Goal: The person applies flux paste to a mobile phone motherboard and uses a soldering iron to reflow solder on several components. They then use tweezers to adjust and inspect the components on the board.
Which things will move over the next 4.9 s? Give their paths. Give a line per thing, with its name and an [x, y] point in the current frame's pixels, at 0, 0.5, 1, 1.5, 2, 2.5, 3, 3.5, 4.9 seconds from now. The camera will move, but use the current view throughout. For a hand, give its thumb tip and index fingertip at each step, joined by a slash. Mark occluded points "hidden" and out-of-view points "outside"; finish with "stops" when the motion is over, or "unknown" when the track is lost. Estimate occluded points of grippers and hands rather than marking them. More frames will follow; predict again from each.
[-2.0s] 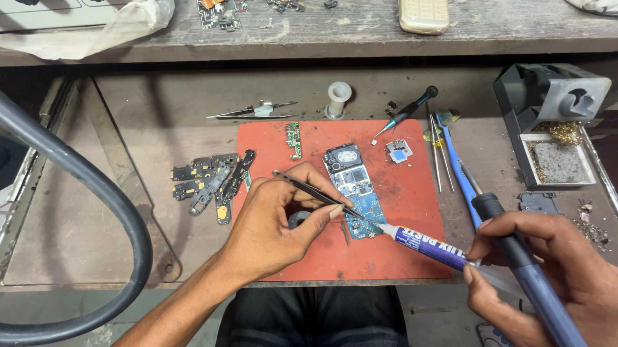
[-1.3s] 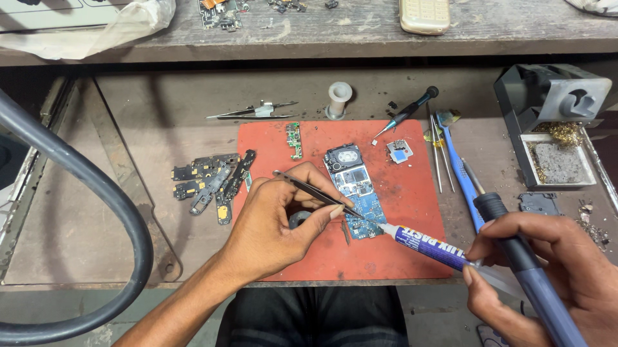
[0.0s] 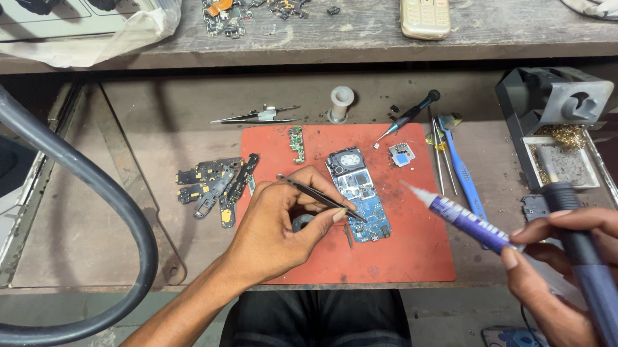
flux paste syringe: [483, 231] [499, 198] [501, 200] [491, 199] stops
blue-handled soldering iron: [587, 260] [566, 243] [540, 238] [572, 247] [538, 251] [530, 214] [501, 218] [500, 217] [483, 248]
right hand: [509, 246]/[556, 206] [508, 217]/[556, 205] [498, 217]/[534, 212] [538, 233]/[550, 228] [495, 224]/[506, 198] [494, 202]/[488, 191] [462, 207]/[458, 205] [464, 204]/[460, 216] [436, 242]/[432, 232]

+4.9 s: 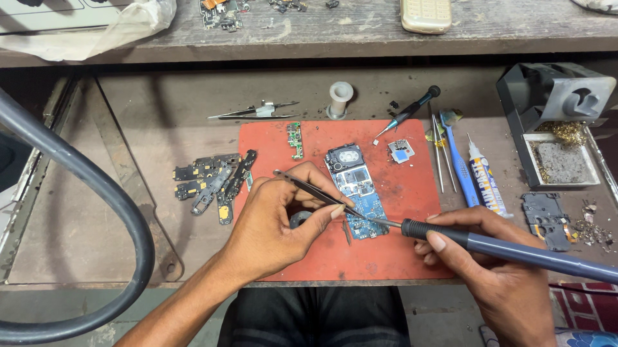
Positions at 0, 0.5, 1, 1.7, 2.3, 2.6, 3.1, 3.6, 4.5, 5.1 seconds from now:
right hand: [435, 239]/[432, 229] [432, 239]/[431, 228] [435, 239]/[432, 227] [433, 239]/[432, 227] [434, 240]/[432, 226] [433, 241]/[431, 227] [433, 239]/[432, 227] [438, 239]/[434, 225] [444, 235]/[439, 221] [446, 234]/[441, 221]

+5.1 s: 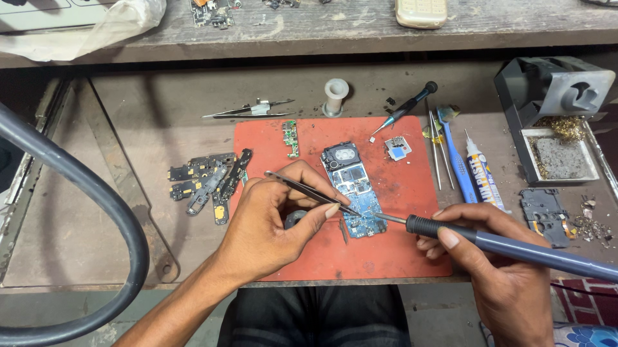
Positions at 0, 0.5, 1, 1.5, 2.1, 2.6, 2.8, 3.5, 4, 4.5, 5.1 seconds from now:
blue-handled soldering iron: [488, 243] [487, 243] [487, 243] [489, 245] [448, 239] [442, 240] stops
left hand: [330, 212]/[335, 209] [331, 210]/[336, 204] [331, 208]/[336, 202] [326, 205]/[327, 193] [326, 207]/[331, 203] [328, 208]/[335, 201] [329, 208]/[330, 196] [328, 211]/[335, 206] [331, 217]/[338, 211] [328, 213]/[326, 203] [322, 206]/[322, 194]
right hand: [444, 232]/[439, 219] [443, 233]/[438, 220] [443, 233]/[438, 220] [445, 228]/[433, 203] [394, 232]/[412, 185] [388, 232]/[406, 185] stops

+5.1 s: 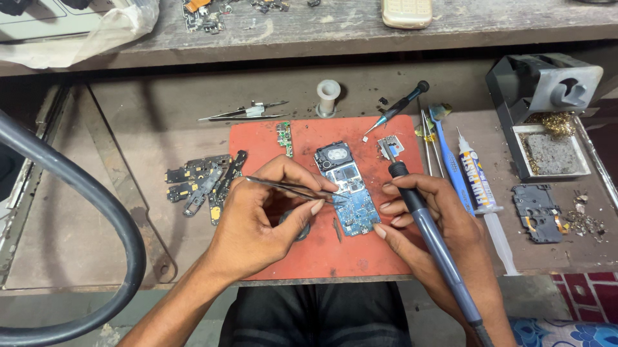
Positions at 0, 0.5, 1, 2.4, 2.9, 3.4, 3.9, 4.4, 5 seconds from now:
black tweezers: [295, 189] [299, 190] [302, 192] [305, 193] [305, 194] [306, 195] [299, 189] [305, 187] [307, 184]
left hand: [315, 203]/[315, 191] [318, 206]/[319, 191] [320, 208]/[322, 191] [320, 212]/[325, 194] [324, 211]/[324, 195] [324, 210]/[323, 195] [321, 208]/[316, 191] [326, 205]/[322, 189] [329, 202]/[322, 188]

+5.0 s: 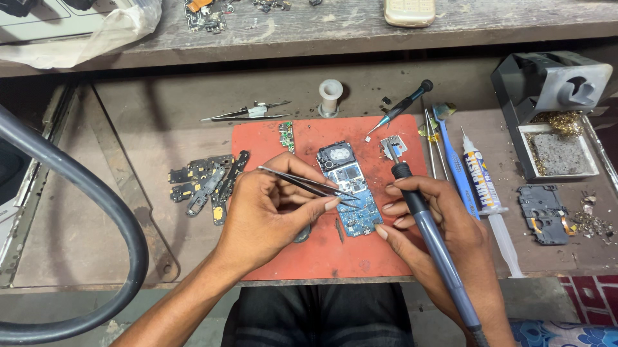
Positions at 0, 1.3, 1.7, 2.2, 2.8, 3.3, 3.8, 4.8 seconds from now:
black tweezers: [308, 184] [304, 167] [315, 159] [325, 152] [327, 154] [323, 153] [323, 155] [293, 172]
left hand: [330, 202]/[323, 188] [318, 179]/[304, 154] [330, 177]/[320, 139] [341, 168]/[329, 132] [344, 171]/[330, 140] [342, 169]/[325, 139] [342, 169]/[321, 143] [312, 188]/[304, 176]

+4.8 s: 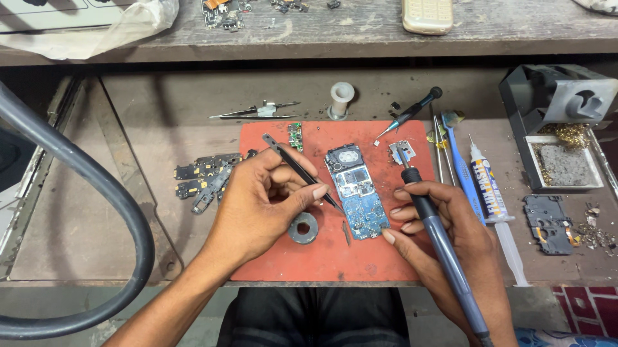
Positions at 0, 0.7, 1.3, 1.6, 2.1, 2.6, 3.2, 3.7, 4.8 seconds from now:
blue-handled soldering iron: [442, 243] [444, 243] [448, 242] [466, 246] [490, 265] [460, 284] [451, 275] [457, 278] [443, 288]
black tweezers: [302, 173] [297, 173] [298, 172] [299, 174] [295, 173] [295, 176] [298, 176] [297, 179] [294, 185]
left hand: [321, 190]/[313, 177] [315, 186]/[305, 176] [316, 188]/[306, 173] [318, 190]/[305, 176] [313, 187]/[300, 170] [312, 190]/[298, 176] [319, 189]/[318, 177] [316, 192]/[316, 181] [314, 197]/[310, 192]
right hand: [390, 234]/[410, 189] [390, 233]/[409, 188] [393, 230]/[414, 186] [410, 220]/[425, 183] [445, 233]/[436, 213] [399, 252]/[414, 239] [401, 234]/[411, 221] [407, 238]/[413, 234] [402, 242]/[404, 254]

